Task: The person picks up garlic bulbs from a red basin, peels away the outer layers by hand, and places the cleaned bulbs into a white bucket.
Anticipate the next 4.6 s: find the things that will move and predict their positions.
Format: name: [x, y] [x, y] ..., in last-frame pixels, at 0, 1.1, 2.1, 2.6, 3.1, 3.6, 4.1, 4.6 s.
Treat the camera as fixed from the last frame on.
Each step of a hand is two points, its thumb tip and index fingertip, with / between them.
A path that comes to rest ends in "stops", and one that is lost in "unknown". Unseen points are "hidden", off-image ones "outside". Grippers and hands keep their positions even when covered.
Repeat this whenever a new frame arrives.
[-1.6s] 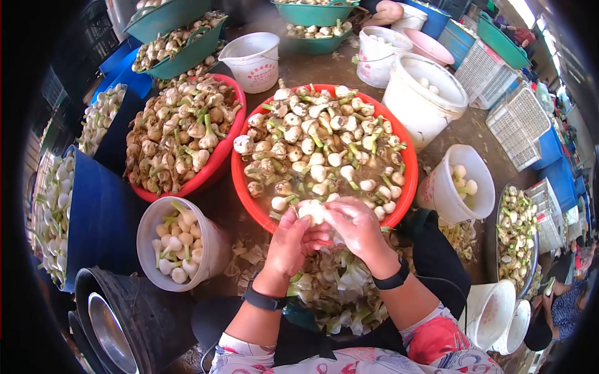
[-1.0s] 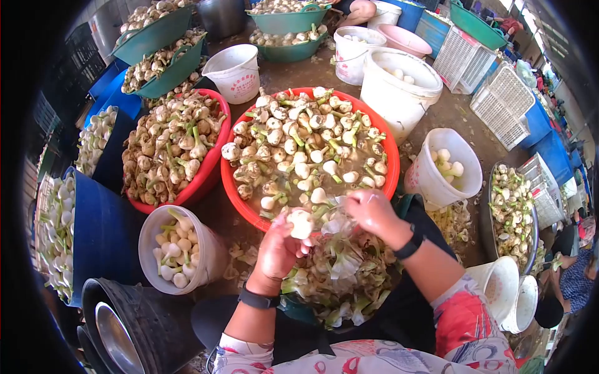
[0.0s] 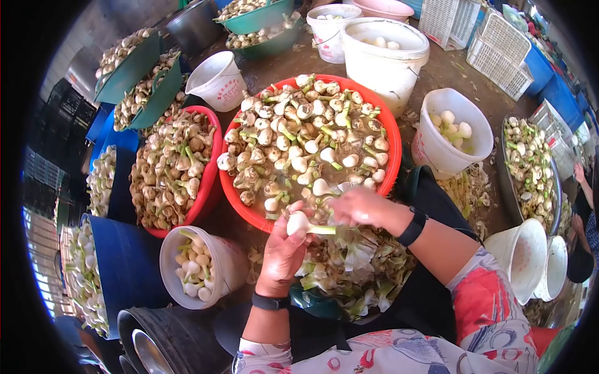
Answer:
white garlic bulb with green stem: hidden hidden hidden [259, 207] [283, 228] [286, 222] [283, 234] [193, 251]
left hand: [302, 228]/[303, 207] [296, 233]/[298, 214] [301, 247]/[298, 245] [253, 212]/[262, 199] [287, 237]/[276, 217] [268, 220]/[292, 209] [285, 239]/[286, 209] [186, 252]/[200, 244]
right hand: [331, 201]/[338, 210] [304, 237]/[312, 238] [325, 192]/[328, 194] [274, 202]/[272, 196] [304, 226]/[304, 222] [309, 219]/[308, 211] [312, 214]/[312, 229] [305, 273]/[309, 268]

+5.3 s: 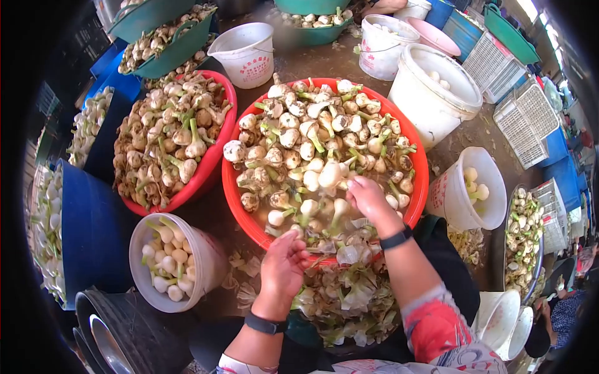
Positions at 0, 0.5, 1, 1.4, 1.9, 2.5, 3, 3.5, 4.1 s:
white garlic bulb with green stem: [331, 176] [323, 269] [335, 289] [321, 275] [310, 295] [312, 294] [233, 275] hidden hidden
left hand: [281, 234]/[290, 231] [329, 275]/[317, 247] [329, 294]/[336, 263] [339, 289]/[324, 260] [317, 310]/[324, 282] [335, 306]/[322, 276] [214, 267]/[232, 265] [299, 279]/[289, 260] [297, 244]/[283, 230]
right hand: [348, 184]/[342, 186] [351, 276]/[350, 265] [374, 237]/[384, 240] [350, 278]/[347, 272] [348, 296]/[344, 300] [340, 306]/[345, 302] [304, 347]/[302, 342] [326, 228]/[329, 227] [322, 210]/[316, 213]

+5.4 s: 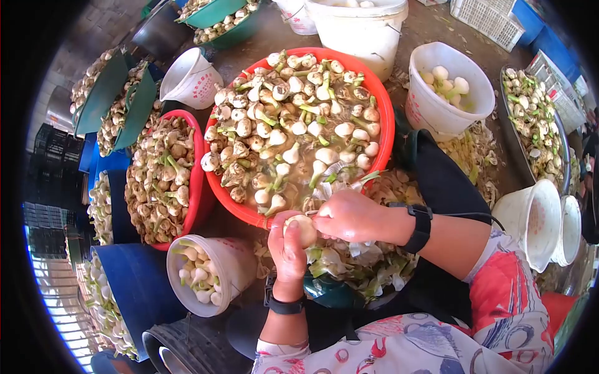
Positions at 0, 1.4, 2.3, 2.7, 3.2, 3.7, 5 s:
white garlic bulb with green stem: [300, 231] [225, 246] hidden hidden hidden hidden hidden
white garlic bulb with green stem: hidden hidden [255, 208] [267, 239] [291, 246] [269, 247] hidden
left hand: [290, 223]/[300, 214] [208, 245]/[225, 233] [254, 210]/[253, 199] [255, 237]/[269, 227] [280, 235]/[302, 230] [254, 236]/[278, 237] [248, 232]/[256, 227]
right hand: [317, 223]/[330, 228] [306, 278]/[313, 274] [249, 187]/[246, 204] [273, 235]/[288, 238] [310, 246]/[329, 259] [299, 237]/[310, 253] [337, 160]/[344, 160]

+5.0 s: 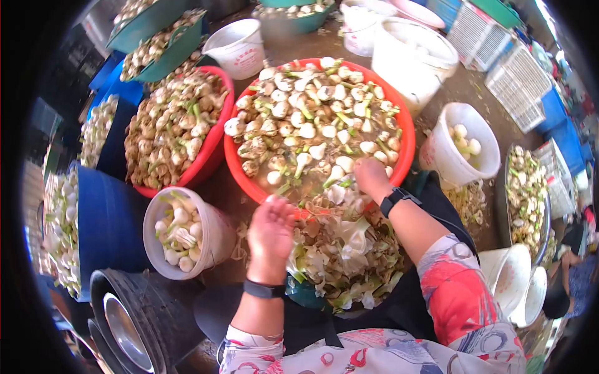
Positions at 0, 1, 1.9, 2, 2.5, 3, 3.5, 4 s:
large garlic bulb with thick stem: hidden [326, 163] [307, 180] [298, 184] [307, 203] [286, 195] [314, 210] [326, 218]
left hand: [266, 201]/[276, 198] [289, 192]/[296, 189] [312, 183]/[299, 162] [302, 187]/[296, 167] [285, 194]/[308, 183] [267, 188]/[287, 177] [301, 195]/[322, 193] [307, 198]/[329, 194]
right hand: [357, 170]/[362, 172] [348, 164]/[351, 166] [317, 154]/[301, 165] [311, 167]/[312, 194] [332, 200]/[335, 199] [335, 227]/[338, 222] [341, 210]/[335, 202] [352, 192]/[354, 194]

